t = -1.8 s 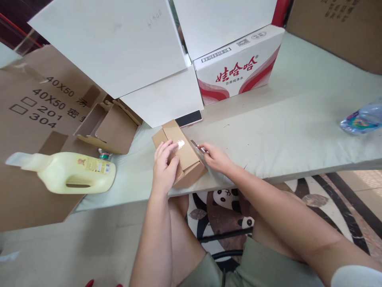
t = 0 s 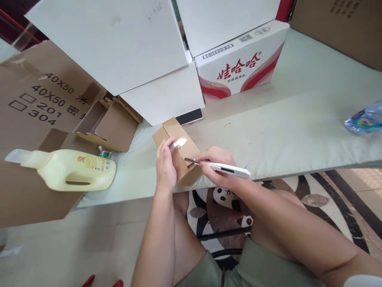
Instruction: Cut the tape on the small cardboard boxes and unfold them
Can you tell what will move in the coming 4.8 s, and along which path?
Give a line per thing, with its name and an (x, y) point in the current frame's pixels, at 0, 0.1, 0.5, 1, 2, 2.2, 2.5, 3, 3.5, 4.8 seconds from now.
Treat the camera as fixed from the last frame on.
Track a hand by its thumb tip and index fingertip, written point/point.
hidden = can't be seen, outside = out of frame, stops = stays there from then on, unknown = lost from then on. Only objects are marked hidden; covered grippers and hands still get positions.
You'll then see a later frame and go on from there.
small brown cardboard box: hidden hidden (178, 152) (178, 152) (181, 151) (181, 151) (181, 151) (181, 151) (181, 151) (169, 150)
white utility knife: (221, 167) (221, 169) (220, 170) (219, 170) (219, 150) (216, 152) (216, 152) (215, 156) (210, 154) (208, 159)
right hand: (201, 162)/(195, 166) (201, 161)/(195, 165) (200, 163)/(195, 167) (201, 163)/(197, 168) (205, 144)/(205, 140) (201, 147)/(202, 143) (200, 148)/(201, 145) (202, 148)/(201, 146) (212, 159)/(205, 143) (213, 162)/(200, 154)

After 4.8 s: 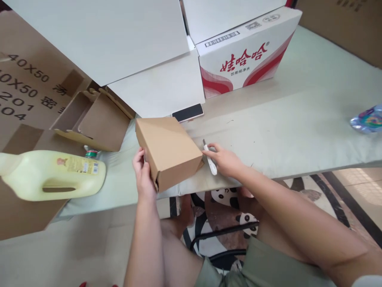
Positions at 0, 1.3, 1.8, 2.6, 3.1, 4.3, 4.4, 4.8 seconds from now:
small brown cardboard box: (168, 150) (175, 145) (176, 144) stops
left hand: (147, 161)/(146, 152) (142, 163)/(150, 161) (149, 167)/(153, 159) (159, 170)/(153, 159) (160, 180)/(154, 157) (159, 170)/(152, 155) (159, 169)/(152, 155) (156, 170)/(154, 156)
right hand: (216, 162)/(201, 153) (195, 164)/(193, 145) (197, 162)/(194, 147) (197, 163)/(195, 151) (198, 163)/(194, 151) (196, 165)/(194, 157) (196, 165)/(195, 159) (195, 166)/(193, 160)

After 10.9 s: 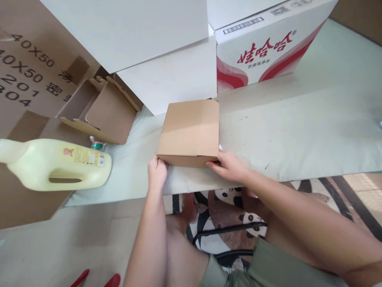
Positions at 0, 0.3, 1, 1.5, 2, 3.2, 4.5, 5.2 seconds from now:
right hand: (208, 162)/(206, 163) (208, 163)/(206, 164) (214, 154)/(209, 149) (216, 151)/(214, 145) (218, 147)/(213, 140) (216, 149)/(211, 150) (215, 152)/(209, 152) (215, 152)/(210, 153)

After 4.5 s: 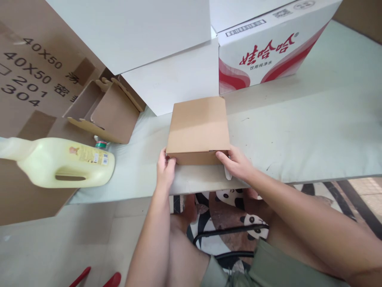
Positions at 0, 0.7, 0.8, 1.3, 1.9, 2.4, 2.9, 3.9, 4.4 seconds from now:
small brown cardboard box: (199, 132) (199, 131) (199, 131) (199, 131) (199, 131) (195, 129) (187, 122) (184, 138) (180, 149)
white utility knife: (227, 169) (227, 169) (227, 169) (227, 169) (227, 169) (227, 169) (227, 169) (227, 169) (225, 159)
left hand: (173, 158)/(171, 147) (173, 158)/(171, 148) (173, 159)/(171, 148) (171, 159)/(171, 147) (175, 157)/(169, 145) (172, 157)/(171, 152) (189, 166)/(188, 164) (139, 160)/(162, 141) (154, 164)/(160, 151)
right hand: (216, 152)/(211, 153) (216, 152)/(211, 153) (216, 152)/(211, 153) (216, 152)/(211, 152) (216, 152)/(211, 153) (224, 147)/(220, 141) (224, 143)/(222, 133) (213, 152)/(208, 135) (219, 154)/(217, 141)

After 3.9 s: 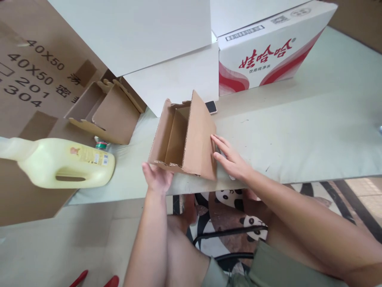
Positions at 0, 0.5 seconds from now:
small brown cardboard box: (185, 140) (181, 149)
left hand: (141, 161)/(163, 142) (156, 164)/(162, 151)
right hand: (213, 153)/(208, 137) (219, 155)/(217, 142)

